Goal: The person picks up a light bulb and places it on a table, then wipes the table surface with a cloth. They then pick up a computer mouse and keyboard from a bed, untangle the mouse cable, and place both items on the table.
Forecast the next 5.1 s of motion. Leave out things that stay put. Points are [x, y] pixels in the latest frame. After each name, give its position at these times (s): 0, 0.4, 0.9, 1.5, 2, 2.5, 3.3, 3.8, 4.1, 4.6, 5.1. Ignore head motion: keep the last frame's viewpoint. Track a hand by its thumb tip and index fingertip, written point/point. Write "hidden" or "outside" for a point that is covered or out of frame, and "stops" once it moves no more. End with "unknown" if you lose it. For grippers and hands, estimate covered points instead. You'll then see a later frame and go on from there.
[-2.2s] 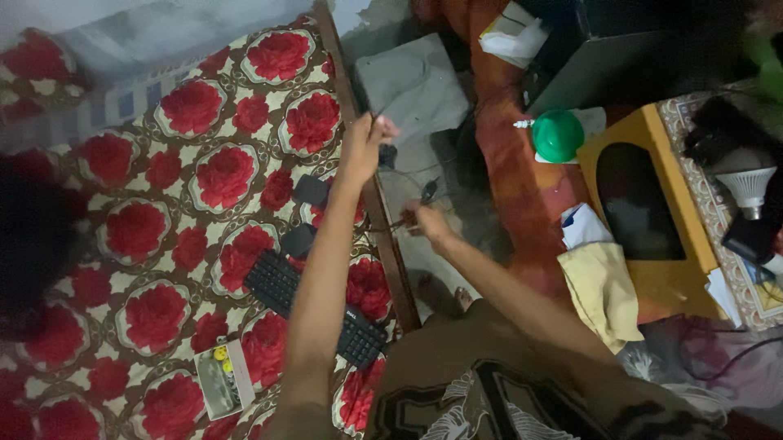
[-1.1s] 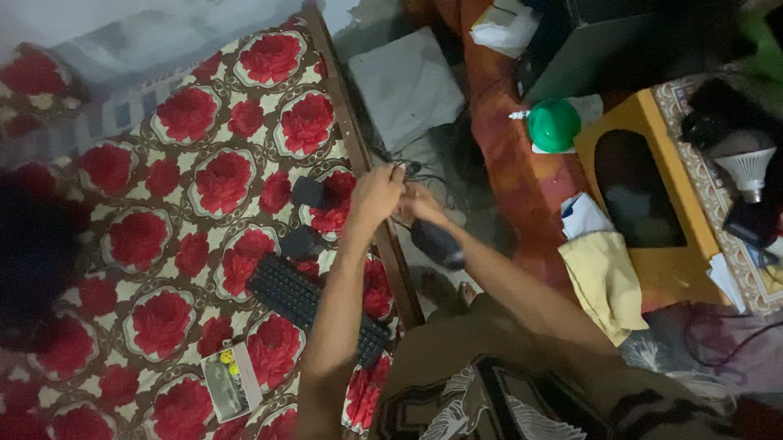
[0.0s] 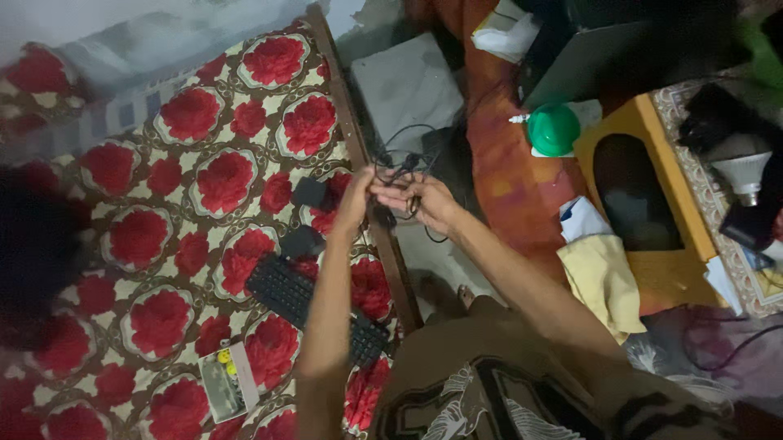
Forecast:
black wired computer mouse: [457, 247] [464, 248] [507, 201] [514, 215] [434, 257] [429, 179] [452, 184] [430, 180] [418, 179] [414, 161] [457, 199]
left hand: [373, 172]/[374, 165] [373, 186]/[371, 194] [339, 168]/[343, 181] [347, 175]/[357, 180] [409, 215]/[403, 230] [401, 185]/[393, 192] [423, 142]/[432, 149] [400, 117]/[410, 121] [372, 101]/[382, 104] [370, 57]/[385, 65] [349, 33]/[369, 49]
right hand: [406, 194]/[387, 177] [443, 185]/[423, 182] [526, 178]/[511, 170] [504, 181]/[501, 191] [456, 169]/[422, 197] [440, 168]/[426, 167] [461, 159]/[450, 173] [462, 162]/[459, 166] [475, 172]/[471, 172] [466, 194]/[464, 180] [456, 192]/[455, 185]

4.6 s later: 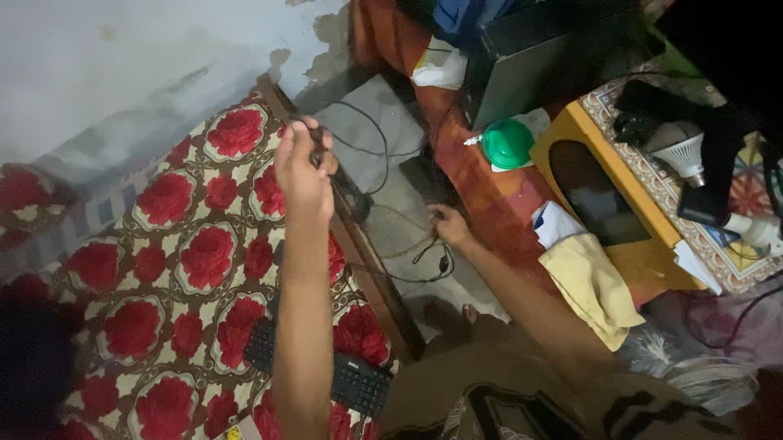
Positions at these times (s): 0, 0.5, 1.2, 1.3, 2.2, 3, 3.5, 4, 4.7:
black wired computer mouse: [358, 205] [396, 236] [317, 200] [327, 210] [404, 188] [304, 168] [292, 174] [284, 163] [275, 135]
left hand: [295, 123]/[312, 127] [261, 115]/[283, 123] [246, 74]/[269, 91] [256, 68]/[275, 87] [244, 168]/[239, 171] [300, 139]/[291, 123] [275, 128]/[275, 110] [232, 121]/[238, 113] [251, 111]/[273, 105]
right hand: [432, 217]/[428, 205] [422, 218]/[421, 211] [335, 235]/[334, 177] [321, 242]/[309, 188] [347, 152]/[353, 183] [286, 102]/[279, 113] [263, 79]/[254, 105] [251, 144]/[241, 149] [271, 71]/[239, 84]

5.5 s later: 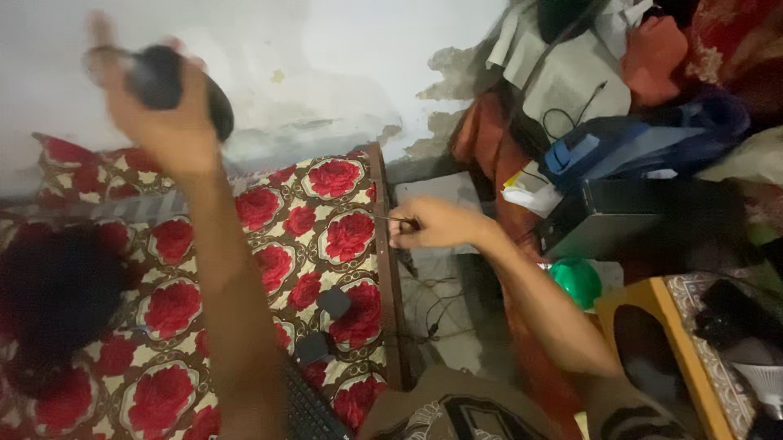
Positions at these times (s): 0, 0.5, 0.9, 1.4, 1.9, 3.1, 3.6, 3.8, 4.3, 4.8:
black wired computer mouse: [177, 94] [370, 216] [308, 120] [391, 224] [345, 144] [456, 161] [485, 209] [491, 198] [476, 181] [459, 195]
left hand: [218, 77]/[140, 36] [397, 203]/[402, 197] [332, 101]/[317, 94] [417, 216]/[422, 213] [353, 119]/[348, 117] [473, 138]/[469, 126] [508, 188]/[507, 193] [506, 185]/[507, 204] [489, 151]/[493, 170] [465, 194]/[458, 192]
right hand: [393, 243]/[399, 238] [398, 166]/[403, 172] [400, 232]/[403, 226] [425, 184]/[414, 176] [415, 223]/[435, 226] [484, 231]/[476, 216] [513, 208]/[512, 168] [513, 205]/[503, 163] [492, 182]/[487, 152] [468, 196]/[472, 191]

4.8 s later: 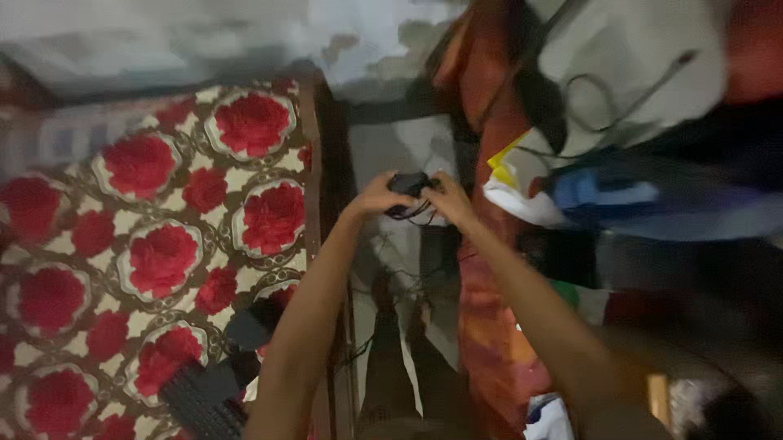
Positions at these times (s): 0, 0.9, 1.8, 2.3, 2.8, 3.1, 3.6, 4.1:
black computer keyboard: [202, 407] [202, 407] [202, 407] [202, 407] [202, 407] [202, 407] [202, 407] [242, 395]
small black cube speaker: [248, 328] [248, 328] [248, 328] [248, 328] [273, 294] [268, 287] [272, 313] [268, 307]
small black cube speaker: [223, 380] [223, 380] [223, 380] [223, 380] [240, 351] [251, 333] [262, 348] [256, 354]
left hand: [413, 201]/[407, 185] [392, 201]/[390, 175] [391, 207]/[372, 180] [301, 263]/[268, 243] [258, 330]/[206, 318] [265, 342]/[216, 324] [273, 348]/[226, 339] [250, 391]/[227, 407]
right hand: [423, 192]/[431, 177] [413, 193]/[405, 172] [398, 214]/[405, 179] [341, 277]/[345, 241] [265, 329]/[256, 277] [256, 325]/[240, 281] [269, 340]/[229, 316] [307, 366]/[301, 352]

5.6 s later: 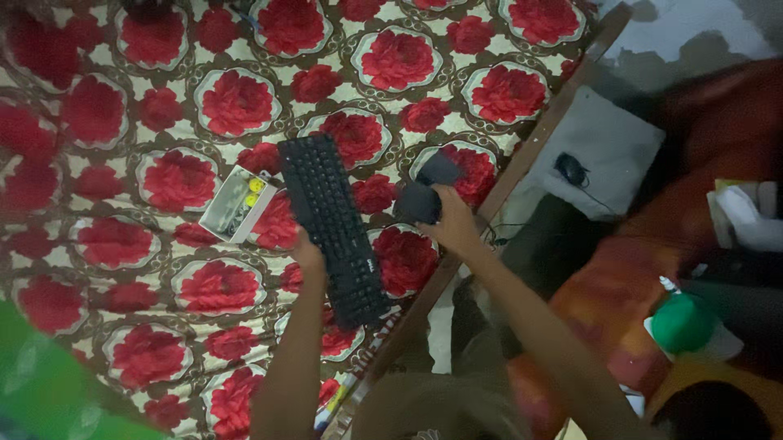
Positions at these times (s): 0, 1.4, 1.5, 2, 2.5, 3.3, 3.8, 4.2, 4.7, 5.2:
black computer keyboard: [333, 231] [529, 248] [568, 252] [777, 404] outside outside outside outside [774, 356] outside
small black cube speaker: [418, 203] [403, 302] stops
left hand: [299, 224]/[310, 221] [487, 235]/[502, 226] [533, 252]/[540, 239] [673, 380]/[671, 362] [576, 299]/[574, 277] [542, 312]/[539, 307] [544, 282]/[550, 280] [542, 258]/[554, 253] [531, 254]/[559, 249] [523, 261]/[559, 246]
right hand: [419, 228]/[433, 188] [584, 285]/[558, 277] [614, 306]/[585, 296] outside/[694, 432] outside outside outside outside/[722, 433] [688, 397]/[639, 380] outside

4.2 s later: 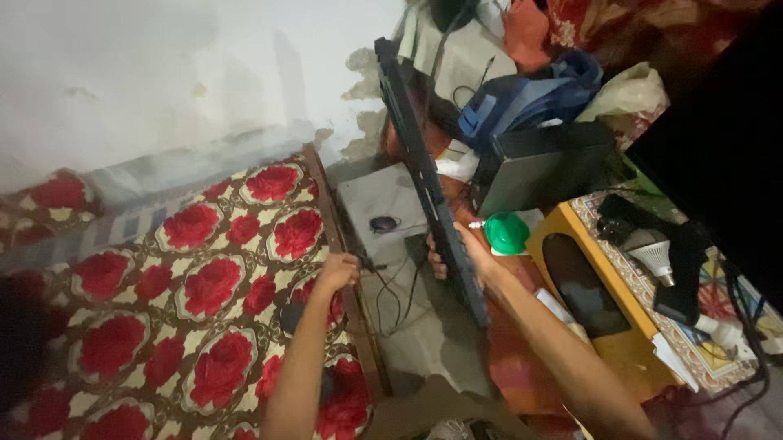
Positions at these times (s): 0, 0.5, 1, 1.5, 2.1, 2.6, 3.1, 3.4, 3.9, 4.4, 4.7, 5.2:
black computer keyboard: [433, 189] [436, 201] [436, 186] [455, 182] [399, 166] [384, 148] [331, 152] [322, 205] [345, 238] [334, 231] [348, 236] [347, 269]
small black cube speaker: [292, 318] [292, 318] [292, 318] [292, 318] [292, 318] [292, 318] [292, 318] [292, 318] [303, 308] [312, 317] [312, 325] [277, 242]
left hand: [357, 269]/[362, 261] [343, 273]/[353, 257] [345, 280]/[352, 255] [352, 278]/[350, 264] [346, 293]/[350, 278] [338, 290]/[334, 297] [339, 303]/[331, 284] [336, 296]/[330, 292] [326, 315]/[316, 288] [310, 326]/[300, 307] [305, 337]/[297, 313] [267, 268]/[267, 223]
right hand: [450, 222]/[436, 247] [449, 247]/[432, 265] [451, 229]/[416, 256] [452, 210]/[405, 244] [402, 182]/[383, 180] [401, 172]/[387, 162] [373, 194]/[376, 196] [360, 213]/[374, 205] [364, 229]/[368, 211] [364, 227]/[373, 211] [368, 232]/[374, 214] [365, 256]/[363, 239]

